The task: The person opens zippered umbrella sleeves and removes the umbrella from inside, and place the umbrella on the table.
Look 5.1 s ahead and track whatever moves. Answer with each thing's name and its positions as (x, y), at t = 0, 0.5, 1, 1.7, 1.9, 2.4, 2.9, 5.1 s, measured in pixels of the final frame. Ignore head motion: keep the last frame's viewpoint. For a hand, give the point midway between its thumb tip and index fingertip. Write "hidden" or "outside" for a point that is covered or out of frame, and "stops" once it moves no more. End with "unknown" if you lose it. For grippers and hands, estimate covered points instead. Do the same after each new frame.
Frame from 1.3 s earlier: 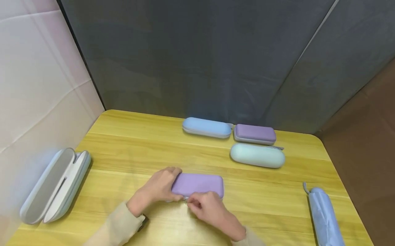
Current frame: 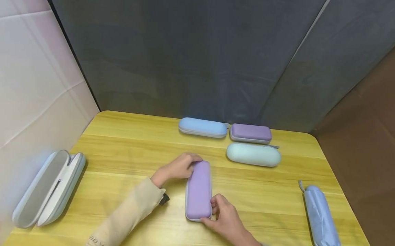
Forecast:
purple rectangular zippered case: (199, 191) (200, 191) (199, 191) (190, 189) (190, 188) (189, 188) (186, 186) (93, 183)
purple folded umbrella: hidden hidden hidden (200, 192) (199, 192) (200, 191) (208, 185) hidden
left hand: (189, 162) (199, 171) (195, 177) (176, 178) (175, 179) (175, 178) (170, 176) (91, 172)
right hand: (197, 210) (207, 196) (207, 189) (191, 179) (190, 177) (193, 174) (201, 169) unknown

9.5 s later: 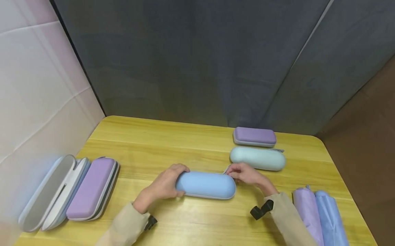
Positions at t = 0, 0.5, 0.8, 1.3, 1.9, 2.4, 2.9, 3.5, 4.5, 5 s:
light blue oval zippered case: (205, 185) (205, 185) (205, 185) (203, 183) (202, 185) (202, 187) (203, 189) (200, 193) (201, 198) (203, 201)
left hand: (180, 182) (180, 181) (180, 181) (178, 182) (177, 189) (179, 194) (182, 198) (184, 195) (194, 172) (191, 175)
right hand: (219, 175) (224, 176) (228, 180) (225, 191) (222, 190) (216, 191) (212, 192) stops

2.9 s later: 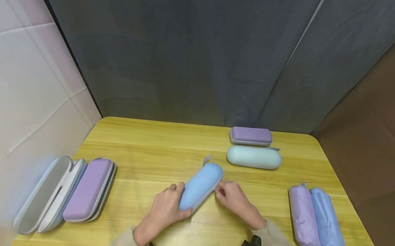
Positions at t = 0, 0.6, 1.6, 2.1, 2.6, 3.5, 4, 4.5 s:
light blue oval zippered case: (201, 188) (197, 192) (199, 197) (200, 200) (203, 199) (211, 190) (211, 186) (211, 185)
left hand: (180, 197) (181, 194) (192, 171) (188, 175) (187, 177) (185, 181) stops
right hand: (209, 191) (204, 194) (206, 191) (207, 192) (212, 199) (232, 201) (230, 202) (215, 202)

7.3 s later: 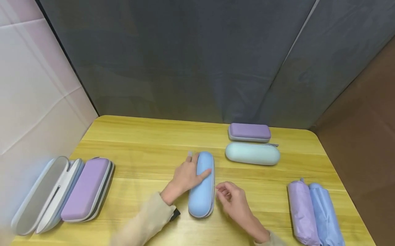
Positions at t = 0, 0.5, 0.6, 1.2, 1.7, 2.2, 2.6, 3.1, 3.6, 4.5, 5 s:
light blue oval zippered case: (202, 184) (201, 184) (200, 184) (195, 182) (195, 183) (189, 179) (152, 179) (121, 181) (119, 181) (115, 181) (115, 181)
blue folded umbrella with black pattern: hidden (210, 186) (210, 186) (204, 184) (206, 184) (211, 177) (239, 184) (273, 202) (281, 207) stops
left hand: (196, 161) (192, 170) (191, 169) (181, 171) (183, 173) (176, 170) (140, 168) (113, 172) (112, 176) (138, 163) (195, 151)
right hand: (208, 190) (205, 181) (202, 179) (193, 174) (195, 172) (205, 166) (230, 173) (264, 190) (272, 193) (266, 178) (265, 154)

